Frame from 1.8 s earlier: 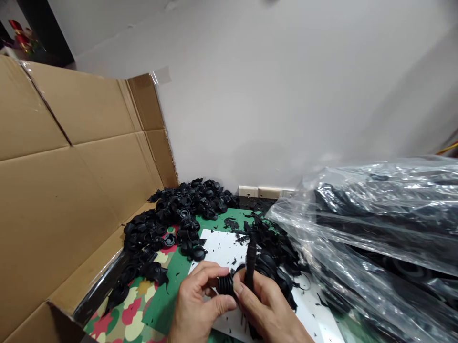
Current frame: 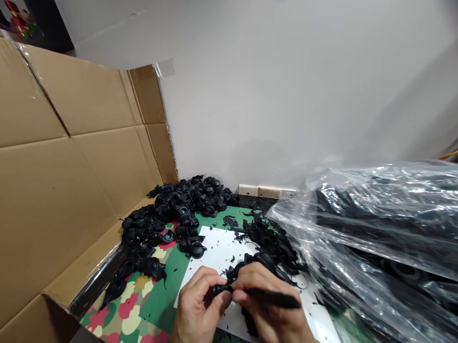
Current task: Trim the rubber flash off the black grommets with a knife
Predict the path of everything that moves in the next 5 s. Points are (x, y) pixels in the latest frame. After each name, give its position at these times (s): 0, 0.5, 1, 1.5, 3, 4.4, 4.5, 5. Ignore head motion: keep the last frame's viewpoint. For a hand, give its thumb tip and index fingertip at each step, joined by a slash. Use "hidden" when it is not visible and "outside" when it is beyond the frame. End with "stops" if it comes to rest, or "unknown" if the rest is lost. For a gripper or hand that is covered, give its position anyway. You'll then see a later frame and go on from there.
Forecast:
black-handled trimming tool: (269, 297) (256, 267) (249, 273) (245, 273) (266, 276) (265, 271) (265, 274) (268, 269)
black ribbed rubber grommet: (222, 291) (217, 287) (222, 286) (217, 288) (213, 286) (216, 290) (216, 290) (219, 288)
left hand: (229, 291)/(230, 289) (222, 290)/(220, 282) (225, 290)/(226, 279) (222, 290)/(227, 281) (214, 289)/(216, 284) (222, 293)/(218, 287) stops
right hand: (240, 282)/(236, 291) (242, 262)/(244, 277) (230, 277)/(234, 295) (226, 280)/(227, 288) (238, 282)/(237, 275) (246, 274)/(243, 275) (248, 278)/(242, 279) (246, 276)/(243, 275)

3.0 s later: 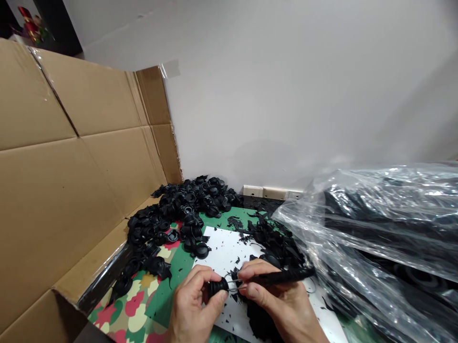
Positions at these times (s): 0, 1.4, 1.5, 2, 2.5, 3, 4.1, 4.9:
black-handled trimming tool: (274, 278) (273, 273) (273, 276) (276, 271) (272, 282) (297, 269) (273, 290) (271, 281)
black ribbed rubber grommet: (218, 287) (222, 291) (221, 290) (225, 289) (226, 292) (231, 300) (225, 297) (227, 304)
left hand: (220, 290)/(221, 284) (228, 293)/(224, 288) (227, 294)/(224, 288) (230, 295)/(227, 286) (233, 297)/(230, 287) (233, 304)/(235, 298) (241, 296)/(233, 296) (238, 302)/(234, 303)
right hand: (245, 284)/(244, 276) (253, 275)/(249, 276) (255, 280)/(249, 281) (253, 277)/(249, 277) (246, 286)/(243, 283) (259, 267)/(258, 272) (244, 296)/(240, 295) (253, 289)/(247, 290)

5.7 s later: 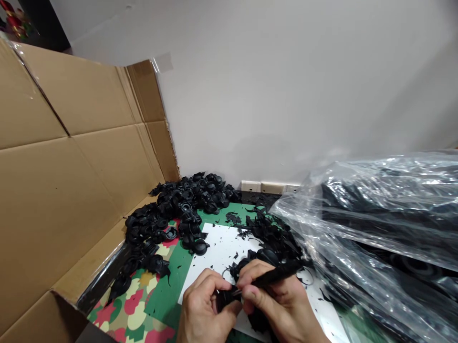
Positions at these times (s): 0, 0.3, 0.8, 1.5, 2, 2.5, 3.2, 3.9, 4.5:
black-handled trimming tool: (270, 277) (276, 260) (268, 276) (291, 248) (267, 276) (266, 276) (263, 262) (262, 275) (261, 322)
left hand: (239, 294)/(233, 297) (231, 297)/(231, 297) (239, 293)/(231, 297) (232, 297)/(230, 298) (229, 293)/(225, 296) (237, 291)/(228, 296) (227, 292)/(229, 298) (236, 290)/(230, 300) (241, 298)/(233, 311)
right hand: (246, 280)/(243, 286) (256, 264)/(253, 270) (245, 286)/(241, 285) (271, 248)/(264, 252) (244, 287)/(239, 282) (241, 286)/(238, 284) (246, 271)/(243, 285) (244, 282)/(240, 282) (245, 292)/(236, 297)

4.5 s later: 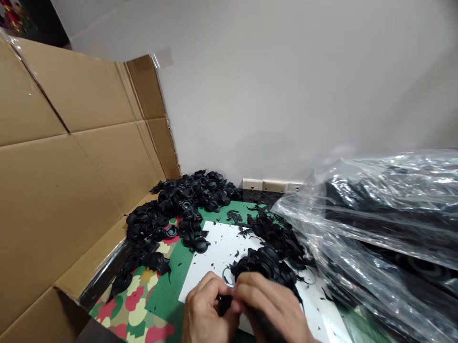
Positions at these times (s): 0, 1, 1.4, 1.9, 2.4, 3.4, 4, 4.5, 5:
black-handled trimming tool: (262, 321) (273, 248) (285, 263) (337, 301) (429, 286) (390, 203) (374, 296) (443, 278) (316, 280)
black ribbed rubber grommet: (224, 304) (225, 297) (225, 310) (248, 311) (392, 284) hidden hidden hidden hidden
black ribbed rubber grommet: hidden hidden hidden hidden hidden (263, 281) (233, 253) (253, 238) (248, 269)
left hand: (241, 296)/(233, 308) (227, 293)/(228, 302) (224, 301)/(228, 316) (250, 304)/(250, 312) (304, 297)/(310, 268) (266, 287)/(279, 294) (237, 251)/(227, 255) (260, 228)/(246, 238) (241, 260)/(238, 275)
right hand: (245, 291)/(237, 296) (259, 252)/(252, 259) (265, 268)/(248, 259) (323, 311)/(296, 317) (425, 305)/(383, 283) (385, 209)/(409, 227) (317, 274)/(299, 259) (360, 248)/(336, 233) (279, 270)/(275, 265)

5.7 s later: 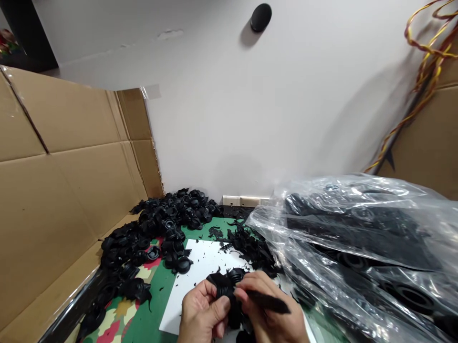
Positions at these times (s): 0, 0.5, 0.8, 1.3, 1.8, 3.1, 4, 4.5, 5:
black-handled trimming tool: (265, 300) (279, 267) (269, 285) (258, 288) (274, 273) (277, 272) (282, 241) (258, 259) (278, 262)
black ribbed rubber grommet: (227, 290) (218, 286) (220, 282) (221, 279) (212, 273) (221, 277) (228, 296) (229, 294) (223, 289)
left hand: (230, 295)/(220, 303) (212, 280)/(207, 291) (220, 281)/(211, 290) (217, 277)/(206, 283) (210, 270)/(205, 278) (224, 278)/(216, 290) (230, 292)/(217, 302) (230, 288)/(218, 301) (230, 286)/(215, 298)
right hand: (245, 283)/(241, 289) (251, 266)/(250, 269) (240, 283)/(238, 281) (239, 286)/(234, 297) (248, 271)/(246, 272) (252, 270)/(246, 266) (258, 240)/(255, 243) (247, 259)/(247, 273) (265, 253)/(252, 265)

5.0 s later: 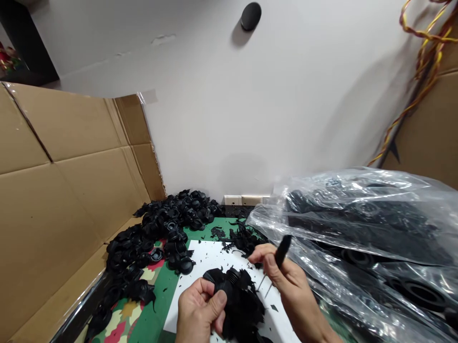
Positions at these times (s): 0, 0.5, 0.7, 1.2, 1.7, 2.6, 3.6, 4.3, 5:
black-handled trimming tool: (276, 261) (270, 271) (267, 272) (265, 274) (284, 265) (240, 276) (250, 252) (243, 263) (241, 264)
black ribbed rubber grommet: (223, 289) (219, 284) (219, 284) (221, 286) (220, 290) (228, 297) (228, 296) (217, 261) (221, 276)
left hand: (229, 286)/(215, 298) (225, 283)/(212, 296) (226, 283)/(214, 295) (226, 286)/(218, 297) (221, 288)/(212, 299) (238, 302)/(225, 308) (231, 305)/(217, 314) (215, 258)/(209, 263) (218, 258)/(218, 266)
right hand: (262, 252)/(252, 265) (244, 272)/(242, 266) (241, 277)/(242, 272) (237, 277)/(239, 277) (257, 260)/(255, 265) (232, 287)/(237, 297) (242, 253)/(246, 265) (225, 275)/(221, 259) (235, 272)/(228, 272)

